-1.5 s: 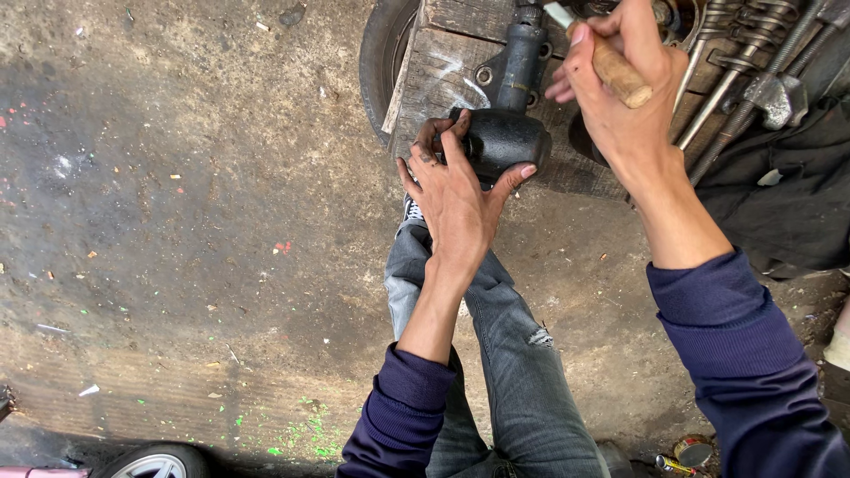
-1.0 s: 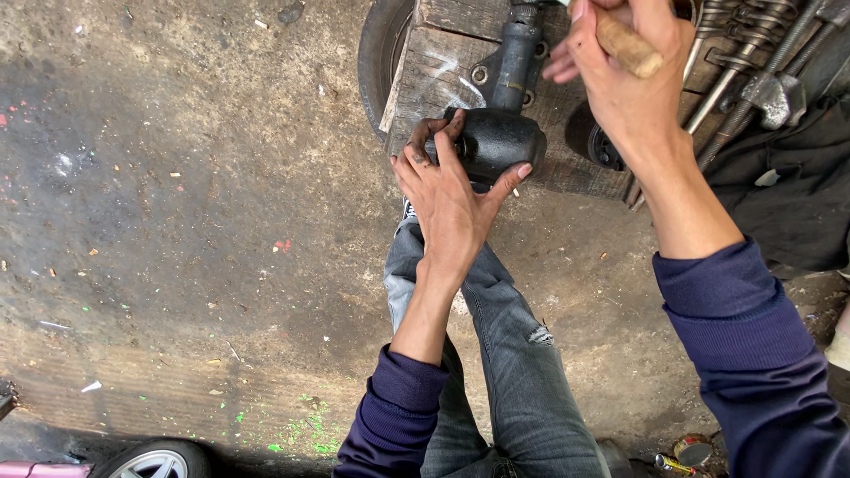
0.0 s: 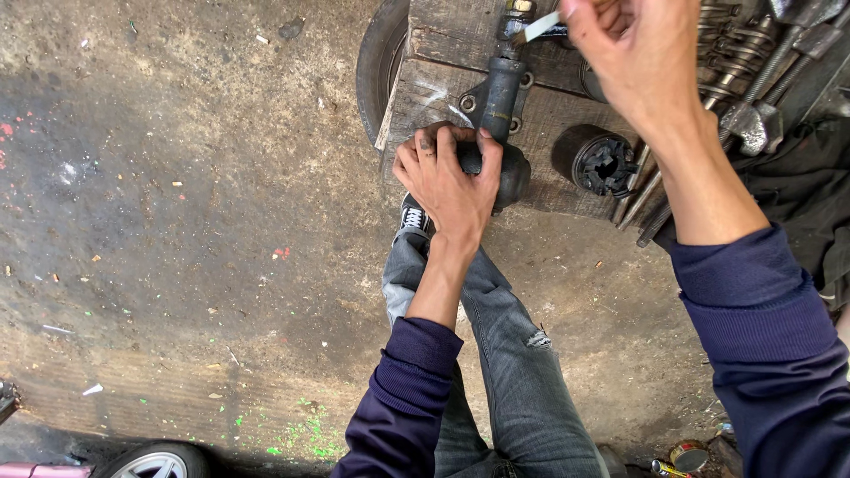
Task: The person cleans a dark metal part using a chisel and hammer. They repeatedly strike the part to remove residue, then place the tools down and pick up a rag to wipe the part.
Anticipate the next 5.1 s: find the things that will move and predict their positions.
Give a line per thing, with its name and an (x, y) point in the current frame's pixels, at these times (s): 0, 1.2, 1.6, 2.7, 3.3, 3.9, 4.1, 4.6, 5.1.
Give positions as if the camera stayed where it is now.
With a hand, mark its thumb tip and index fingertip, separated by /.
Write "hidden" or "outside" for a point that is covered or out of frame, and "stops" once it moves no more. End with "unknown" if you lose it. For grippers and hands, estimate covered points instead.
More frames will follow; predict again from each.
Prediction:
wooden-handled brush: (574, 11) (579, 4) outside (616, 22) (627, 48) (603, 39) (648, 38) (618, 45) (615, 40)
left hand: (485, 135)/(461, 136) (481, 139)/(455, 135) (483, 140)/(454, 136) (480, 138)/(454, 129) (530, 201)/(450, 145) (529, 199)/(494, 140) (526, 198)/(495, 140) (527, 198)/(470, 138) (534, 192)/(414, 151)
right hand: outside/(582, 16) outside/(575, 12) outside (597, 17)/(585, 33) (605, 49)/(593, 55) (594, 34)/(575, 50) (598, 26)/(580, 42) (600, 45)/(592, 48) (603, 34)/(590, 35)

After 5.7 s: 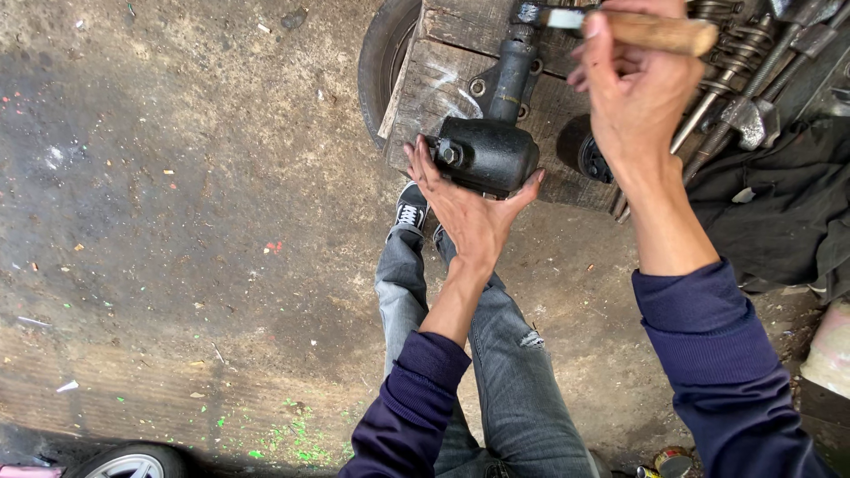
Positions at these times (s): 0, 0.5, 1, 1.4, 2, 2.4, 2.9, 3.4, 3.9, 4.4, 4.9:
wooden-handled brush: (627, 28) (668, 29) (613, 10) (618, 29) (587, 31) (612, 44) (562, 97) (575, 144) outside outside outside
left hand: (541, 179)/(423, 147) (537, 186)/(426, 153) (540, 185)/(428, 149) (541, 186)/(429, 151) (542, 188)/(429, 152) (542, 187)/(429, 149) (541, 186)/(430, 149) (538, 194)/(426, 152) (700, 272)/(709, 219) outside outside
right hand: (608, 24)/(605, 16) (625, 14)/(609, 39) (598, 5)/(581, 18) (598, 48)/(595, 39) (554, 58)/(556, 56) (579, 44)/(583, 35) (545, 93)/(545, 68) (554, 151)/(568, 122) (842, 393)/outside outside outside

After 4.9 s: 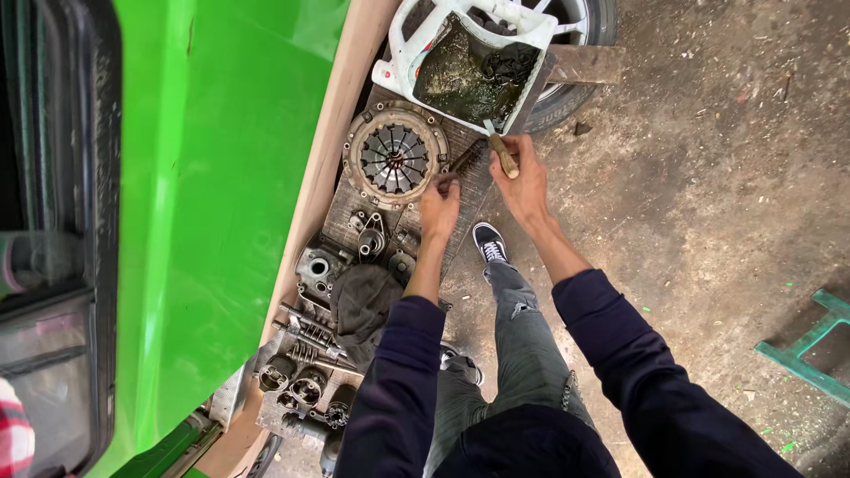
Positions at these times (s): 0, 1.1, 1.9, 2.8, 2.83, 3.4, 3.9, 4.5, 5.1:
wooden-handled brush: (501, 149) (490, 115) (371, 215) outside outside (288, 470) (293, 453) (286, 439) (289, 443)
left hand: (454, 183)/(452, 175) (473, 140)/(466, 141) (392, 254)/(372, 236) outside outside (322, 466)/outside (324, 459)/outside (317, 452)/(316, 468) (326, 440)/(318, 470)
right hand: (494, 155)/(506, 140) (485, 125)/(495, 111) (381, 232)/(374, 213) outside outside (294, 471)/(281, 470) (297, 454)/(288, 454) (290, 446)/(293, 439) (289, 447)/(290, 440)

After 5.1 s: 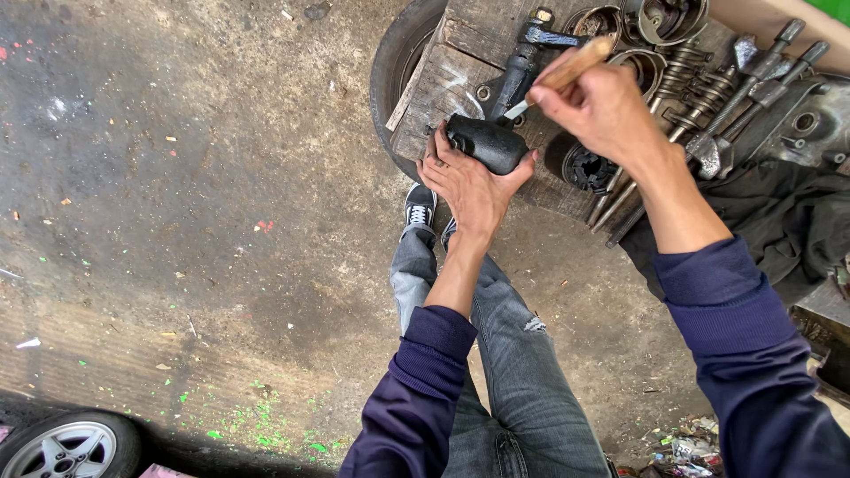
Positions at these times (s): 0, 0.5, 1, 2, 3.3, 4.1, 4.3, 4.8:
wooden-handled brush: (559, 77) (581, 33) (591, 84) (575, 111) (575, 93) (537, 124) (531, 121) (520, 86)
right hand: (549, 77)/(555, 75) (565, 41)/(565, 48) (583, 80)/(583, 71) (561, 120)/(566, 115) (557, 103)/(568, 106) (521, 114)/(538, 98) (515, 113)/(534, 98) (501, 93)/(518, 85)

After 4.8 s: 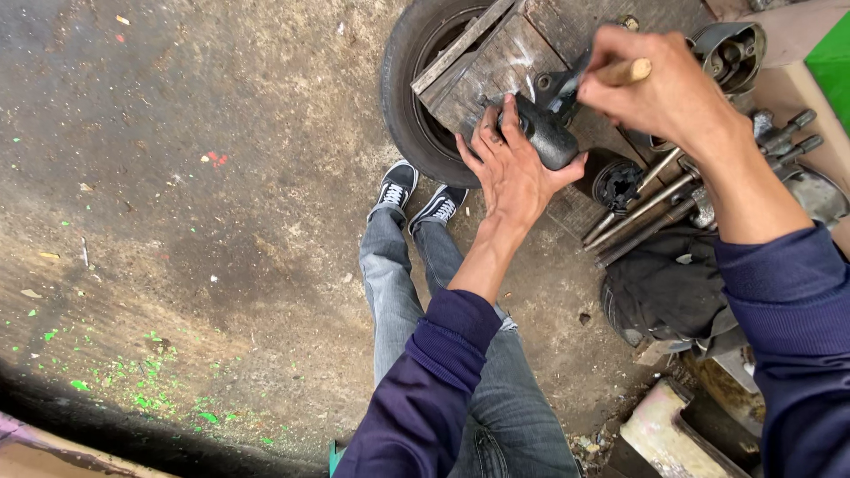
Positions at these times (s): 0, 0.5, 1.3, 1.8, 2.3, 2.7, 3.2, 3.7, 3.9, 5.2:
wooden-handled brush: (606, 77) (633, 81) (621, 137) (622, 144) (638, 145) (623, 152) (646, 138) (649, 147) (628, 155) (673, 118)
left hand: (588, 161)/(501, 97) (584, 159)/(498, 94) (584, 163)/(499, 93) (583, 163)/(502, 94) (575, 158)/(495, 95) (575, 159)/(493, 101) (572, 157)/(495, 96) (560, 153)/(488, 95) (560, 153)/(489, 92) (552, 150)/(477, 97)
right hand: (585, 78)/(603, 75) (602, 103)/(621, 100) (618, 118)/(628, 119) (627, 118)/(628, 126) (643, 120)/(641, 131) (632, 129)/(627, 138) (649, 128)/(644, 136) (642, 129)/(638, 135) (635, 135)/(631, 142) (666, 106)/(658, 123)

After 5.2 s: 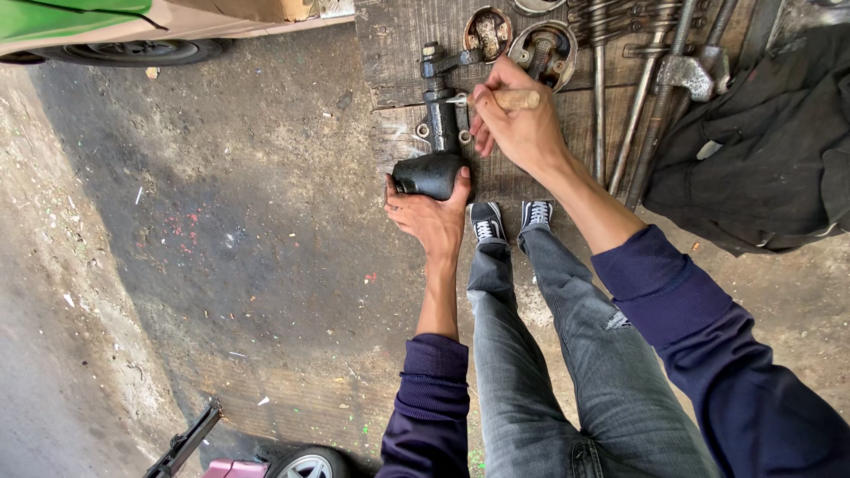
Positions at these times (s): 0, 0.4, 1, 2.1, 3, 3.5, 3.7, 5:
wooden-handled brush: (494, 100) (502, 110) (499, 135) (501, 121) (490, 138) (493, 122) (492, 113) (484, 134)
right hand: (478, 99)/(484, 115) (488, 104)/(492, 117) (487, 126)/(492, 139) (489, 113)/(492, 125) (475, 132)/(486, 134) (476, 128)/(487, 125) (480, 125)/(488, 120) (472, 122)/(482, 125)

